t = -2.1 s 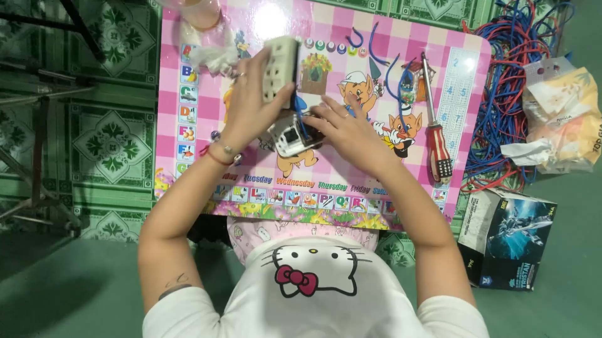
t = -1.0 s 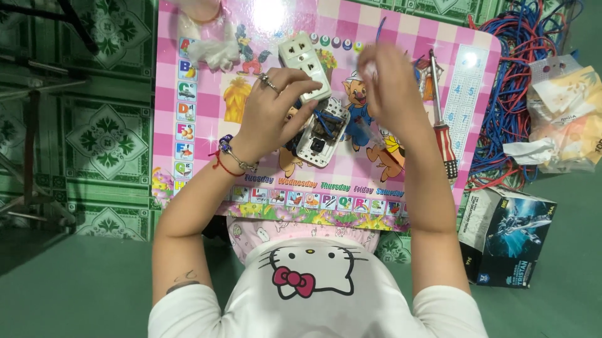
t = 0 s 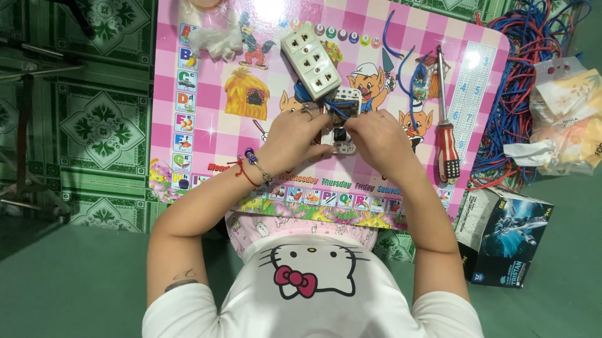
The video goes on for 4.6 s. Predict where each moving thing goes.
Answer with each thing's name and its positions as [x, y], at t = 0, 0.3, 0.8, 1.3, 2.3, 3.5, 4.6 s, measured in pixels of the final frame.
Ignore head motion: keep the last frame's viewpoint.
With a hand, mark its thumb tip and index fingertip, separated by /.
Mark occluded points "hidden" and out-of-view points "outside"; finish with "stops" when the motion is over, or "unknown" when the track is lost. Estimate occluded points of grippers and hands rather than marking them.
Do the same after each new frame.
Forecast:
white switch plate with black terminals: [342, 121] [344, 121] [343, 121] [344, 121] [343, 117] [343, 115] [341, 141]
left hand: [330, 150]/[326, 128] [322, 157]/[330, 130] [323, 153]/[328, 133] [337, 132]/[337, 129] [331, 126]/[334, 121] [332, 138]/[340, 127] [340, 160]/[346, 125]
right hand: [353, 125]/[344, 125] [348, 128]/[341, 125] [338, 133]/[343, 129] [344, 136]/[343, 127] [336, 129]/[334, 130] [343, 134]/[343, 133] [391, 93]/[388, 88]

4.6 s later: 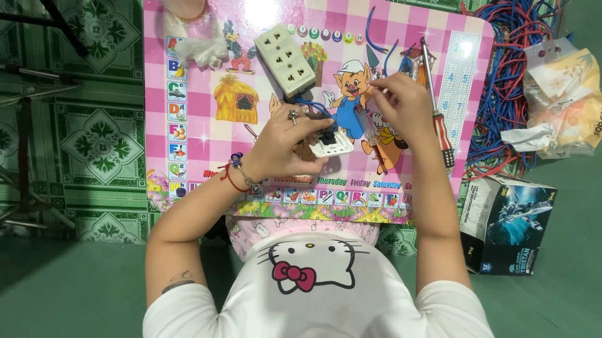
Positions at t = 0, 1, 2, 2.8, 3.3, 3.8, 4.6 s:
white switch plate with black terminals: [326, 139] [325, 142] [328, 148] stops
right hand: [376, 89]/[372, 84] [347, 114]/[349, 111] [338, 141]/[336, 139] [330, 146]/[328, 142] stops

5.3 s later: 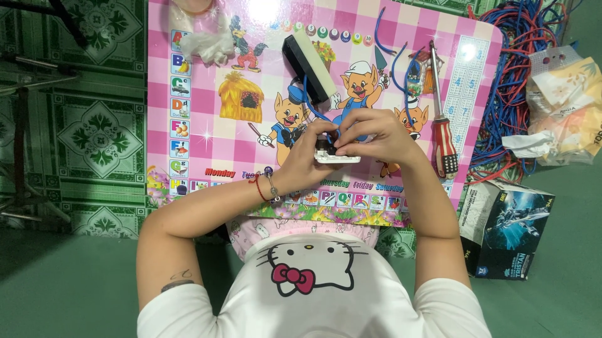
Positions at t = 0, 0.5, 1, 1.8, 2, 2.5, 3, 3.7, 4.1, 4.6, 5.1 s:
clear tester screwdriver with red cap: hidden hidden hidden hidden hidden [377, 136] [434, 119] [349, 156] [410, 79] [408, 74] [403, 65]
right hand: [334, 150]/[337, 147] [338, 149]/[338, 146] [336, 150]/[337, 146] [339, 149]/[340, 145] [337, 150]/[339, 145] [375, 127]/[384, 121] [443, 120]/[434, 101] [345, 155]/[340, 150] [395, 80]/[399, 78] [403, 79]/[404, 74] [392, 74]/[399, 70]

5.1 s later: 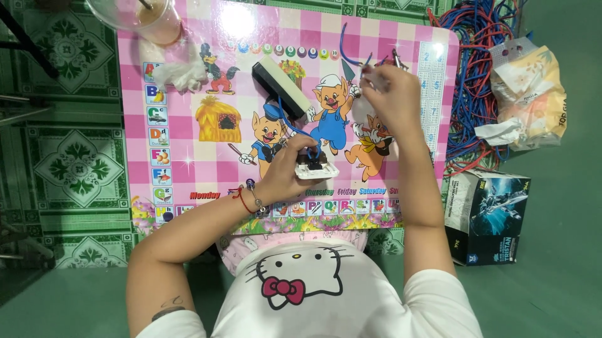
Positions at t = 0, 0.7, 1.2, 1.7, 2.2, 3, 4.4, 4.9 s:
clear tester screwdriver with red cap: [371, 75] [320, 155] [318, 155] [319, 160] [318, 163] [322, 163] [318, 158] [317, 159]
right hand: [361, 84]/[368, 80] [327, 160]/[322, 163] [321, 158]/[317, 159] [316, 160]/[319, 160] [315, 162]/[318, 162] [320, 165]/[316, 163] [314, 162]/[315, 160] [311, 165]/[318, 162]

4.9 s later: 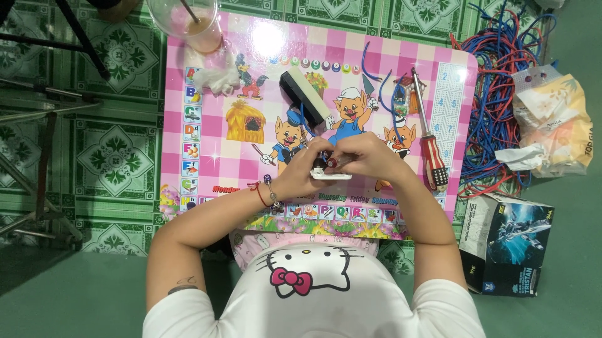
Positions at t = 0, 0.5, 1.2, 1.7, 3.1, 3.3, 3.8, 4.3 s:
clear tester screwdriver with red cap: [333, 162] [338, 162] [333, 163] [332, 162] [381, 179] [412, 188] [450, 192] [428, 167]
left hand: [339, 179]/[333, 152] [339, 178]/[334, 150] [338, 178]/[331, 147] [338, 179]/[331, 148] [338, 177]/[331, 146] [338, 176]/[331, 146] [335, 182]/[333, 149] [340, 178]/[340, 137]
right hand: [327, 167]/[334, 165] [333, 164]/[332, 165] [333, 165]/[329, 163] [335, 165]/[331, 164] [373, 202]/[355, 159] [395, 209]/[387, 168] [432, 191]/[448, 178] [403, 174]/[417, 154]

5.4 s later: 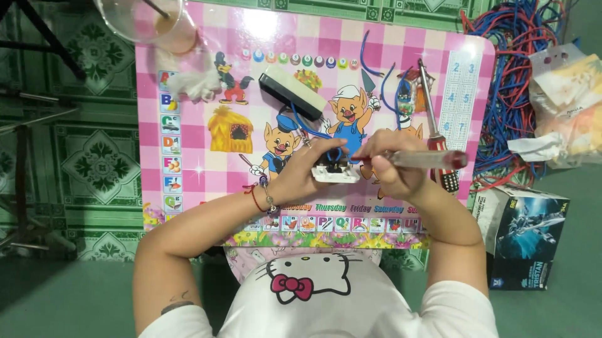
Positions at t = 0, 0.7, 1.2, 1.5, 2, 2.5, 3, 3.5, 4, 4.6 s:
clear tester screwdriver with red cap: [409, 160] [393, 194] [399, 200] [395, 201] [389, 196] [390, 196] [399, 191] [390, 189] [383, 186] [380, 176]
right hand: [377, 156]/[370, 160] [365, 186]/[359, 185] [373, 194]/[364, 191] [367, 194]/[359, 191] [362, 187]/[355, 183] [359, 185]/[356, 182] [369, 184]/[365, 179] [359, 181]/[358, 178] [353, 178]/[356, 176] [349, 168]/[355, 169]

